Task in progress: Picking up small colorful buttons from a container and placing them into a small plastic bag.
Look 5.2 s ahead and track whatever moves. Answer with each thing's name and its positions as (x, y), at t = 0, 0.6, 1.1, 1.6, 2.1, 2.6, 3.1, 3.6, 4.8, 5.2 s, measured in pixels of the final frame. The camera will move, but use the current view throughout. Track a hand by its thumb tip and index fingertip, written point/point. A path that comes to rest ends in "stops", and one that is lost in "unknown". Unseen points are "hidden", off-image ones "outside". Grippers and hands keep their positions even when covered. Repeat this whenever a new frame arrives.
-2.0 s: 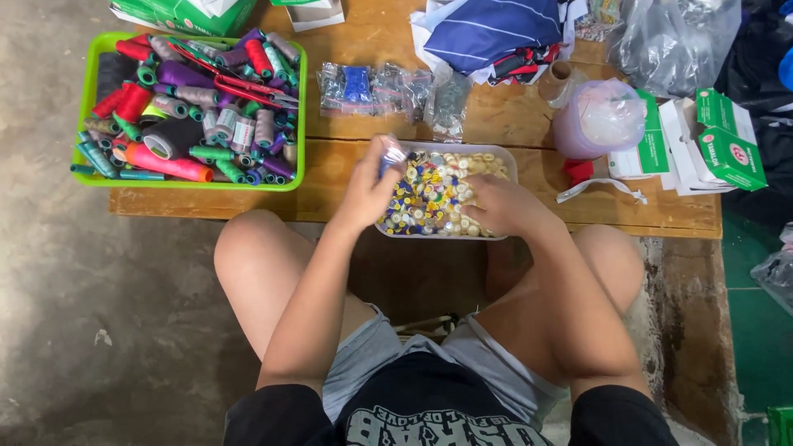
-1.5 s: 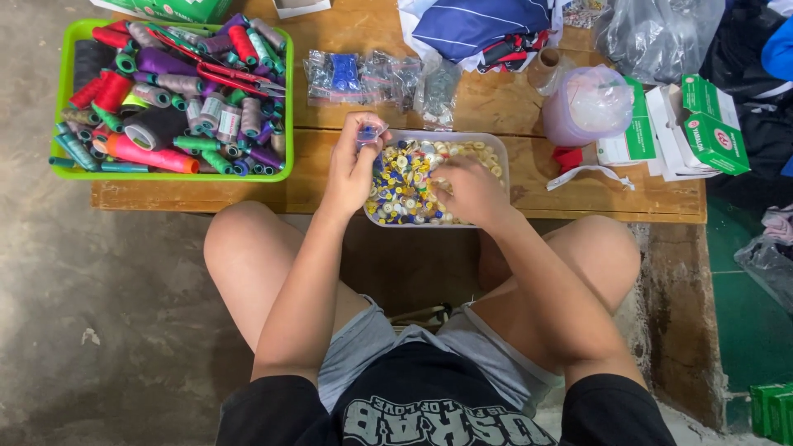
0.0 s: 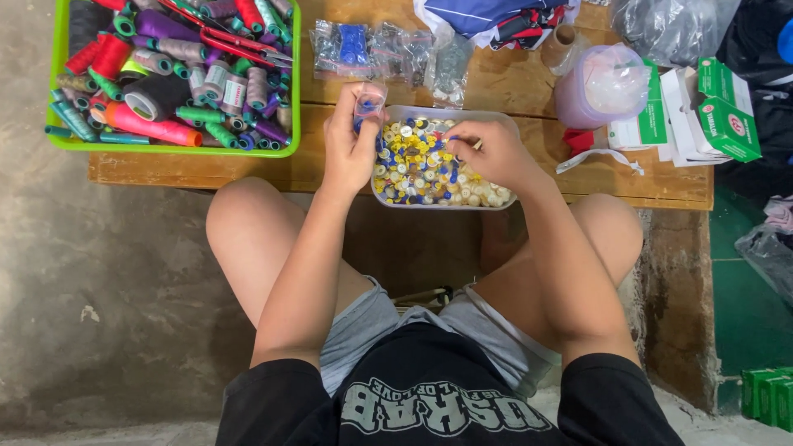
small clear plastic bag of blue buttons: (367, 111) (383, 117) (396, 123) (422, 142) (427, 133) (390, 114) (408, 124) (425, 140) (386, 116) (388, 117)
left hand: (372, 116)/(379, 103) (385, 123)/(393, 106) (414, 131)/(408, 116) (436, 152)/(424, 137) (445, 141)/(431, 113) (406, 114)/(400, 98) (426, 126)/(417, 109) (448, 144)/(436, 132) (402, 113)/(400, 102) (404, 116)/(398, 102)
right hand: (451, 142)/(445, 145) (441, 147)/(439, 147) (445, 141)/(443, 138) (473, 132)/(466, 129) (462, 121)/(454, 96) (434, 153)/(432, 153) (442, 145)/(443, 141) (465, 124)/(464, 119) (446, 133)/(440, 134) (433, 148)/(425, 145)

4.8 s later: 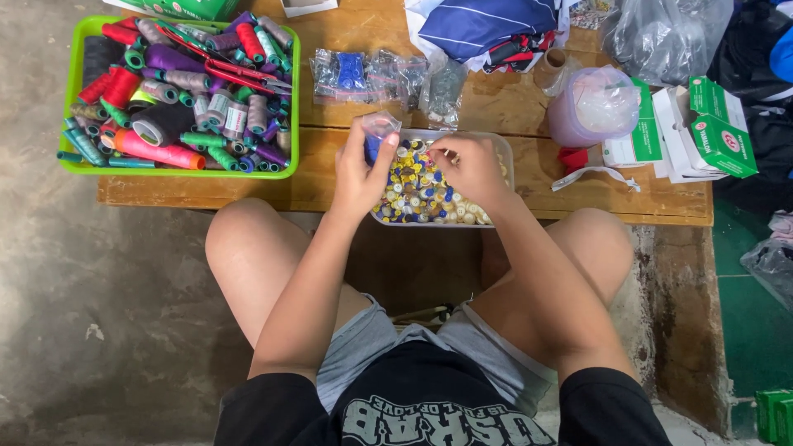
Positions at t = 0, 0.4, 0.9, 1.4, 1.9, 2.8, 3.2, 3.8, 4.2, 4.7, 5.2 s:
small clear plastic bag of blue buttons: (377, 139) (379, 140) (381, 141) (384, 140) (384, 140) (424, 168) (414, 163) (336, 139) (346, 143) (353, 146) (362, 147)
left hand: (392, 136)/(390, 126) (394, 139)/(388, 125) (395, 139)/(389, 128) (399, 142)/(391, 131) (399, 142)/(389, 132) (442, 169)/(437, 155) (430, 165)/(426, 147) (347, 133)/(347, 125) (358, 141)/(355, 130) (363, 141)/(361, 130) (378, 144)/(371, 132)
right hand: (439, 153)/(432, 154) (427, 167)/(419, 165) (429, 147)/(426, 149) (417, 161)/(412, 161) (411, 163)/(408, 162) (442, 151)/(436, 154) (445, 143)/(438, 122) (408, 144)/(397, 140) (402, 159)/(398, 157) (379, 161)/(381, 162) (381, 162)/(384, 165)

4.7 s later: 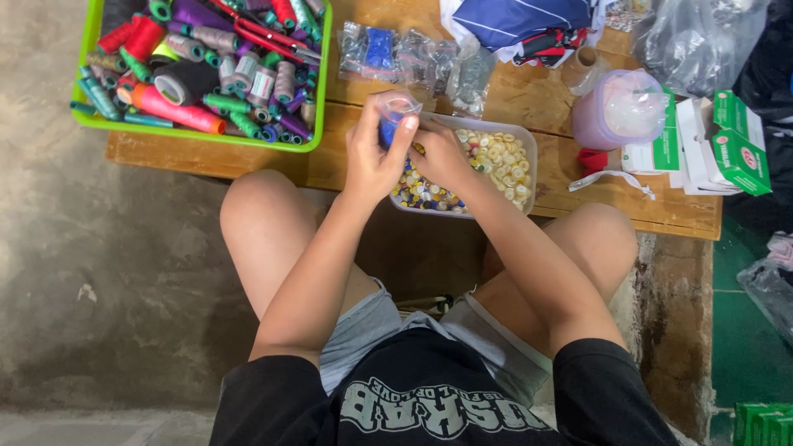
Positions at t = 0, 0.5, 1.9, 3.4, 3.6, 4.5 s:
small clear plastic bag of blue buttons: (395, 121) (401, 125) (448, 152) (371, 107) (368, 108) (381, 112)
left hand: (407, 117)/(404, 105) (419, 123)/(411, 110) (466, 158)/(461, 144) (390, 96)/(380, 100) (389, 97)/(379, 100) (404, 103)/(392, 103)
right hand: (405, 142)/(406, 143) (407, 143)/(411, 147) (467, 142)/(464, 138) (413, 166)/(412, 161) (413, 160)/(415, 163) (414, 166)/(409, 166)

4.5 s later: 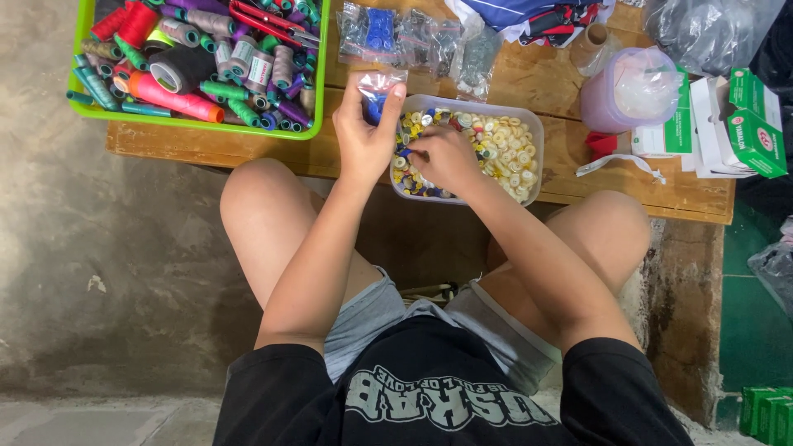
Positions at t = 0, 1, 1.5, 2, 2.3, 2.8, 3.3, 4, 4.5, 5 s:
small clear plastic bag of blue buttons: (377, 98) (381, 99) (385, 100) (385, 101) (386, 102) (388, 104) (386, 103) (390, 105) stops
handful of blue buttons: hidden (431, 140) (437, 141) (443, 142) (447, 142) (446, 141) (445, 140) hidden hidden hidden
left hand: (400, 89)/(388, 89) (404, 89)/(393, 90) (407, 91)/(395, 92) (407, 92)/(395, 93) (409, 94)/(397, 92) (409, 93)/(399, 94) (409, 94)/(397, 93) (411, 96)/(399, 95) (420, 101)/(409, 101) (415, 97)/(402, 98)
right hand: (413, 153)/(409, 154) (431, 130)/(424, 130) (414, 152)/(407, 153) (413, 141)/(416, 149) (453, 117)/(438, 131) (404, 153)/(409, 153) (443, 122)/(435, 128) (405, 152)/(408, 153) (406, 153)/(416, 161) (416, 136)/(416, 137)

